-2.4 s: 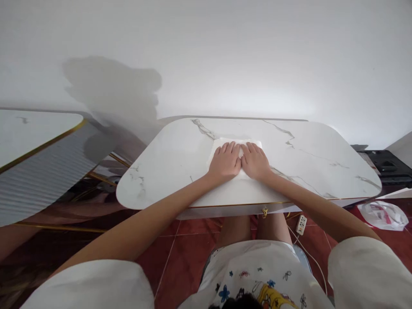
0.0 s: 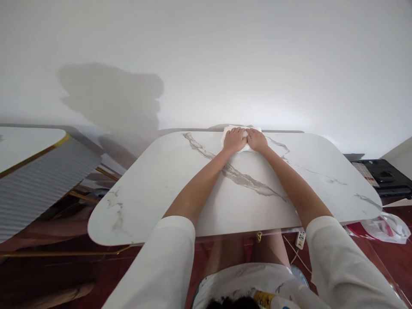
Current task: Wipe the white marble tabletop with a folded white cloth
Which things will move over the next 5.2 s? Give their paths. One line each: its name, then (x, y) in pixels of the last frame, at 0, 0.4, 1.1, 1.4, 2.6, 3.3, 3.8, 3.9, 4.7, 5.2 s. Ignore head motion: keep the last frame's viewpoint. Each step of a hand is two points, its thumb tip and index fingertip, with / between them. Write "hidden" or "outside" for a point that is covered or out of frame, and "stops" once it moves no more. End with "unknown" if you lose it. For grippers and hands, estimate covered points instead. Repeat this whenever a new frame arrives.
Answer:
folded white cloth: (243, 137) (244, 150) (243, 191) (251, 195) (247, 141) (259, 141) (257, 159) (256, 162) (263, 192) (258, 156)
left hand: (244, 137)/(246, 132) (244, 149)/(248, 143) (245, 192)/(246, 176) (256, 198)/(255, 181) (250, 139)/(250, 135) (259, 141)/(262, 136) (258, 158)/(263, 151) (258, 162)/(263, 154) (264, 192)/(267, 178) (261, 157)/(262, 151)
right hand: (249, 134)/(246, 130) (251, 146)/(247, 141) (253, 187)/(247, 174) (262, 193)/(254, 179) (253, 137)/(248, 132) (265, 138)/(261, 134) (262, 156)/(261, 150) (261, 160)/(260, 153) (270, 189)/(264, 175) (266, 154)/(259, 148)

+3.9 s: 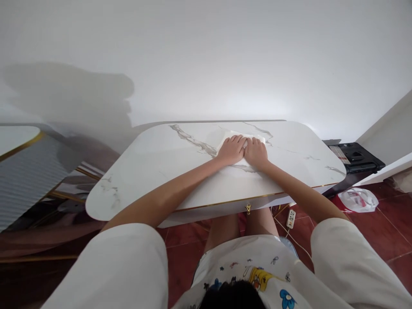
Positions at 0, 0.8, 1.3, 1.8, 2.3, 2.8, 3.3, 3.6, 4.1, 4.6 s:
folded white cloth: (242, 148) (249, 172) (243, 143) (239, 130) (245, 128) (248, 138) (244, 158) (247, 168) (259, 167) (248, 141)
left hand: (243, 147)/(248, 140) (250, 171)/(251, 160) (246, 143)/(247, 138) (242, 129)/(243, 126) (245, 127)/(247, 123) (248, 137)/(251, 131) (246, 157)/(248, 148) (249, 168)/(250, 156) (262, 166)/(262, 155) (250, 139)/(251, 135)
right hand: (246, 146)/(245, 140) (254, 168)/(249, 158) (251, 141)/(244, 136) (246, 127)/(240, 124) (251, 125)/(247, 121) (253, 135)/(250, 131) (251, 155)/(246, 147) (253, 165)/(248, 154) (266, 163)/(259, 154) (254, 137)/(248, 131)

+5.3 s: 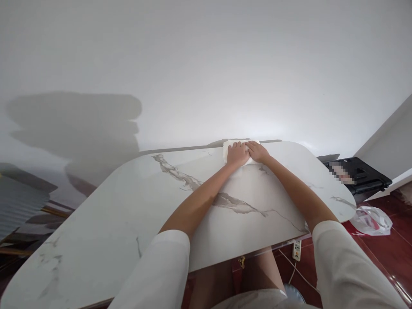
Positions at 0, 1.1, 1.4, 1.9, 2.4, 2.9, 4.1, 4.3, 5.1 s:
folded white cloth: (243, 152) (250, 182) (255, 201) (267, 197) (254, 166) (245, 153) (265, 170) (265, 175) (278, 201)
left hand: (245, 150)/(246, 147) (255, 183)/(256, 174) (258, 200)/(258, 186) (274, 198)/(272, 185) (260, 165)/(260, 160) (251, 152)/(251, 148) (269, 170)/(269, 163) (269, 175)/(270, 168) (289, 204)/(283, 187)
right hand: (249, 148)/(244, 143) (260, 179)/(254, 169) (262, 197)/(256, 183) (277, 193)/(270, 182) (263, 163)/(257, 156) (254, 150)/(249, 145) (272, 167)/(267, 159) (272, 172)/(267, 164) (288, 196)/(281, 183)

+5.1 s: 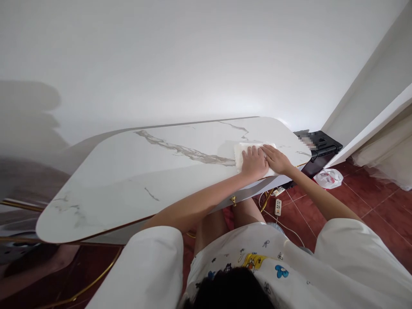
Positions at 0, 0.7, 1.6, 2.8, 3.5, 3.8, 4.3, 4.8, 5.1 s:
folded white cloth: (256, 160) (247, 139) (237, 125) (257, 144) (270, 154) (266, 145) (254, 134) (245, 126) (246, 124)
left hand: (264, 158)/(259, 149) (251, 136)/(249, 132) (242, 122)/(240, 120) (262, 143)/(260, 137) (281, 155)/(274, 145) (275, 144)/(270, 137) (259, 132)/(255, 128) (251, 124)/(248, 122) (253, 122)/(250, 120)
right hand: (264, 155)/(258, 148) (252, 134)/(247, 130) (243, 121)/(239, 118) (262, 141)/(258, 136) (280, 152)/(272, 145) (274, 141)/(268, 136) (259, 130)/(253, 127) (251, 123)/(245, 120) (253, 121)/(247, 119)

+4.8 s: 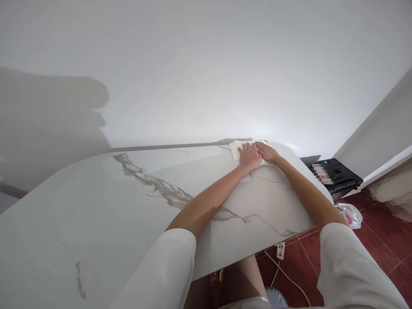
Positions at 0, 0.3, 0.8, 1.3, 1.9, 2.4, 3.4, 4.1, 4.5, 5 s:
folded white cloth: (250, 153) (252, 150) (265, 159) (277, 178) (292, 193) (279, 171) (262, 147) (274, 159) (283, 175) (296, 192)
left hand: (257, 152)/(254, 148) (260, 149)/(257, 146) (272, 158)/(269, 154) (285, 179)/(280, 169) (304, 194)/(296, 181) (288, 171)/(285, 166) (270, 147)/(268, 144) (283, 160)/(280, 155) (292, 177)/(288, 169) (307, 193)/(300, 180)
right hand: (258, 150)/(251, 145) (260, 147)/(254, 143) (272, 155)/(267, 150) (284, 176)/(277, 166) (303, 189)/(293, 178) (287, 167)/(281, 160) (271, 146)/(265, 141) (282, 157)/(277, 151) (290, 173)/(284, 164) (305, 188)/(295, 177)

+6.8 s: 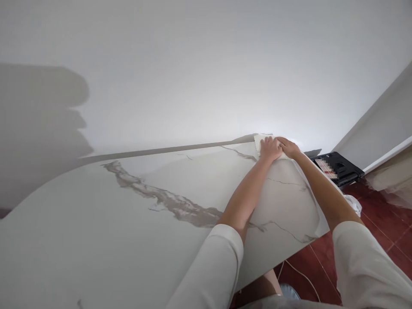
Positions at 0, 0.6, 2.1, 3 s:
folded white cloth: (270, 146) (229, 150) outside (26, 267)
left hand: (278, 145)/(276, 142) (233, 149)/(233, 145) outside (22, 259)/(49, 230)
right hand: (280, 144)/(274, 139) (237, 145)/(232, 140) outside (49, 246)/(59, 232)

